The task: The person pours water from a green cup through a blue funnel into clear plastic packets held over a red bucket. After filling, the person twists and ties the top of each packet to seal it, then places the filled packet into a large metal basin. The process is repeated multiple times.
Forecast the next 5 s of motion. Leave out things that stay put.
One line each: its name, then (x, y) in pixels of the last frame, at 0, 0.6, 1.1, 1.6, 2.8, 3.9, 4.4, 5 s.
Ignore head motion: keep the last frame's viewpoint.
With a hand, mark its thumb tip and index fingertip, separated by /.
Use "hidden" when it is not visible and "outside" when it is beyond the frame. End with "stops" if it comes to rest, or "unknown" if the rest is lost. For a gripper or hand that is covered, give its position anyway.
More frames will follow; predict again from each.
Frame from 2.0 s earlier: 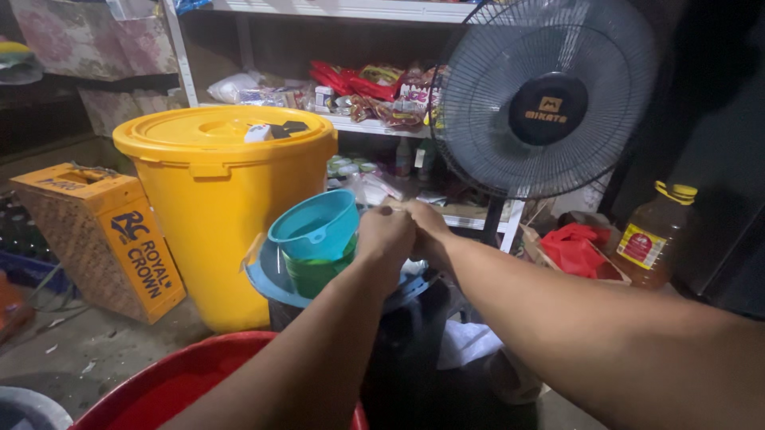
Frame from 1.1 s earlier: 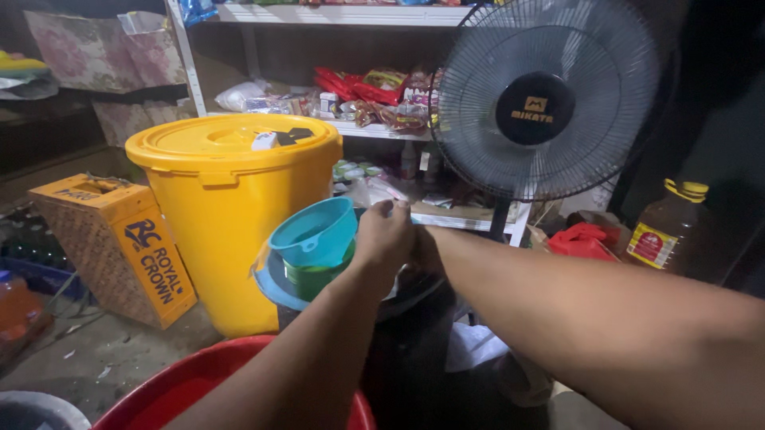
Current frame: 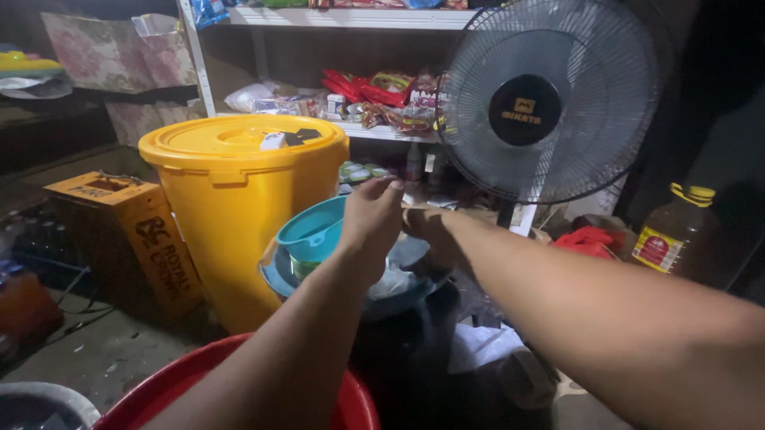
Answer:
water-filled clear plastic packet: (406, 215) (421, 223) (419, 218) (413, 202) (354, 179) (150, 235) (139, 307) (66, 365)
left hand: (398, 182)/(404, 179) (397, 177)/(403, 174) (389, 176)/(397, 175) (385, 175)/(392, 171) (327, 155)/(333, 145) (107, 202)/(114, 185) (104, 226)/(119, 220) (65, 312)/(94, 324)
right hand: (393, 236)/(389, 236) (403, 202)/(396, 214) (409, 198)/(397, 211) (411, 180)/(393, 194) (358, 165)/(339, 167) (155, 233)/(117, 225) (153, 329)/(120, 327) (138, 348)/(121, 356)

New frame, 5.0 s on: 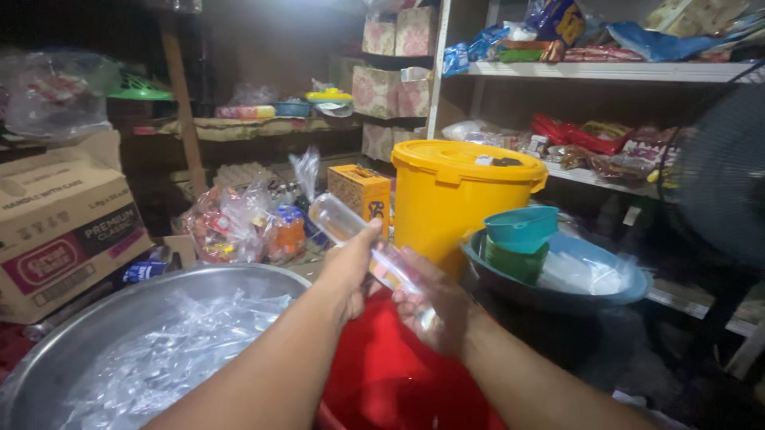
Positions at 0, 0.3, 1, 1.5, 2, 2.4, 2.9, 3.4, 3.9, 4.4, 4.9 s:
water-filled clear plastic packet: (368, 251) (320, 270) (210, 350) hidden hidden hidden hidden hidden hidden hidden hidden
long clear plastic packet: hidden hidden hidden hidden hidden hidden hidden hidden hidden (568, 250) (588, 195)
left hand: (375, 222)/(378, 237) (307, 241)/(315, 250) (200, 354)/(206, 366) (187, 390)/(191, 396) (332, 242)/(338, 239) (411, 225)/(416, 223) (422, 226)/(430, 224) (421, 223)/(429, 220) (424, 211)/(433, 208) (433, 225)/(447, 220) (458, 221)/(474, 218)
right hand: (409, 253)/(392, 258) (385, 269)/(371, 278) (354, 292)/(341, 299) (361, 292)/(348, 300) (419, 264)/(408, 267) (525, 230)/(521, 229) (551, 283)/(552, 283) (557, 255)/(563, 261) (571, 279)/(564, 282) (568, 259)/(565, 262) (617, 157)/(609, 143)

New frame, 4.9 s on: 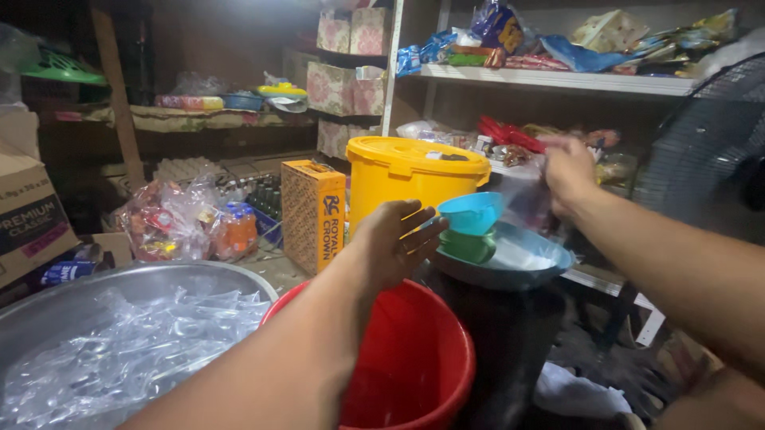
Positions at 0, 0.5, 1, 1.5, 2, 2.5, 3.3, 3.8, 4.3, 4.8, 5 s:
long clear plastic packet: (526, 185) (377, 209) (396, 254) (351, 239) (367, 304) (388, 281) (389, 291) (387, 290) (388, 300) (384, 291) (382, 301)
left hand: (409, 206)/(425, 204) (391, 192)/(403, 192) (405, 256)/(409, 274) (342, 241)/(367, 240) (395, 295)/(391, 303) (394, 260)/(389, 245) (404, 237)/(398, 252) (399, 225)/(405, 236) (417, 238)/(418, 247) (403, 228)/(404, 229) (409, 231)/(408, 228)
right hand: (549, 151)/(543, 138) (427, 220)/(420, 204) (412, 199)/(403, 204) (392, 315)/(384, 324) (436, 251)/(435, 247) (405, 251)/(398, 248) (407, 227)/(411, 240) (413, 219)/(421, 237) (416, 216)/(413, 221) (492, 204)/(485, 229) (480, 203)/(474, 220)

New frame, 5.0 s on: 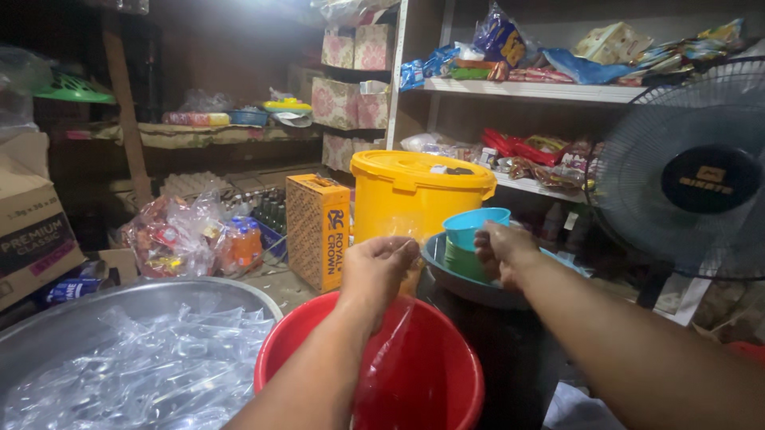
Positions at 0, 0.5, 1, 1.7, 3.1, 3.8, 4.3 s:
long clear plastic packet: (388, 317) (373, 322) (365, 326) (361, 327) (374, 349) (366, 349) (364, 355)
blue funnel: (475, 228) (447, 156) (435, 166) (423, 214) (426, 227) (384, 230) (375, 253)
green cup: (466, 260) (466, 260) (466, 260) (466, 260) (466, 260) (476, 258) (483, 226)
left hand: (415, 246)/(414, 243) (400, 245)/(400, 243) (396, 244)/(392, 242) (413, 242)/(417, 244) (426, 273)/(430, 282) (379, 266)/(381, 278) (358, 289)/(364, 287)
right hand: (487, 216)/(480, 233) (521, 158)/(509, 174) (515, 169)/(502, 185) (480, 196)/(486, 209) (481, 192)/(492, 203) (499, 262)/(508, 266) (511, 217)/(522, 226)

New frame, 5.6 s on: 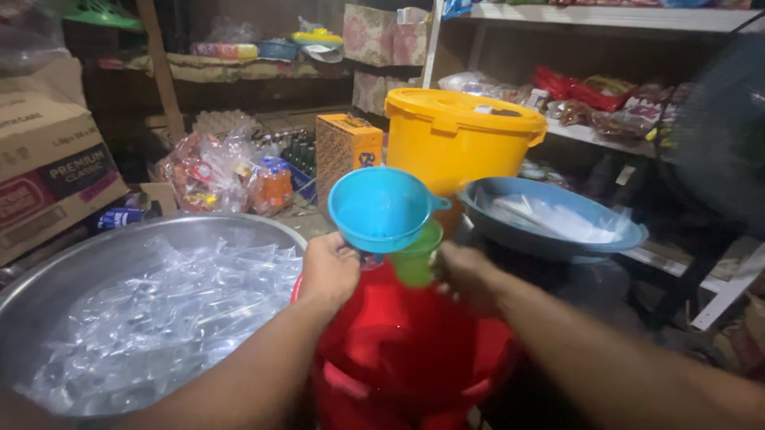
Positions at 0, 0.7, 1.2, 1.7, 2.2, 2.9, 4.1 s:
long clear plastic packet: (366, 281) (379, 282) (371, 290) (374, 237) (361, 259) (356, 286) (356, 285)
blue funnel: (380, 213) (396, 233) (392, 245) (393, 187) (371, 195) (354, 226) (357, 229)
green cup: (416, 254) (406, 339) (399, 398) (354, 355) (400, 290) (425, 261) (429, 254)
left hand: (354, 249)/(372, 248) (363, 271)/(382, 268) (363, 286)/(379, 275) (366, 230)/(379, 227) (353, 235)/(366, 233) (345, 264)/(359, 260) (347, 265)/(361, 262)
right hand: (440, 260)/(434, 267) (407, 364)/(410, 370) (397, 388)/(400, 400) (386, 349)/(387, 370) (437, 293)/(432, 306) (456, 278)/(449, 288) (460, 270)/(455, 284)

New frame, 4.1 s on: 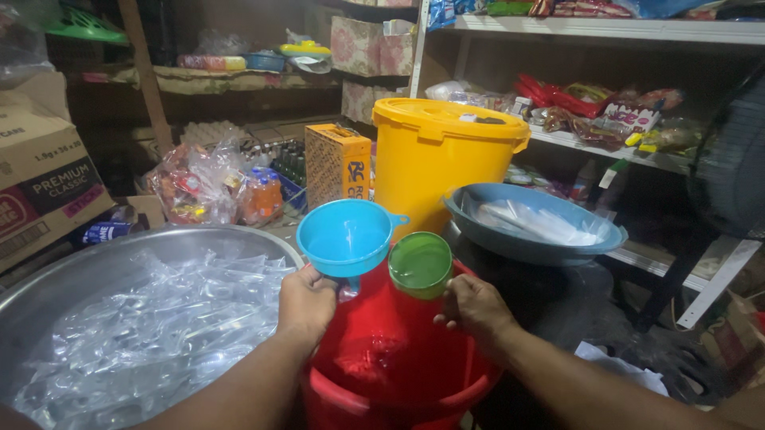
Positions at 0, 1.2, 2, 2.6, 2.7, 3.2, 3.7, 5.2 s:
long clear plastic packet: (345, 299) (364, 324) (373, 307) (370, 317) (371, 316) (380, 314) stops
blue funnel: (345, 240) (385, 252) (402, 217) (405, 208) (406, 208) (413, 205) (414, 201) (412, 198)
green cup: (421, 265) (423, 181) (424, 145) (426, 131) (426, 130) (433, 127) (436, 122) (432, 114)
left hand: (336, 278)/(350, 274) (363, 283)/(373, 289) (380, 251)/(382, 264) (381, 243)/(386, 257) (382, 243)/(389, 253) (387, 242)/(394, 252) (386, 237)/(396, 246) (387, 237)/(399, 240)
right hand: (453, 281)/(448, 296) (465, 188)/(455, 199) (471, 165)/(464, 185) (478, 152)/(464, 169) (479, 150)/(465, 169) (484, 146)/(472, 166) (488, 143)/(472, 165) (482, 141)/(473, 158)

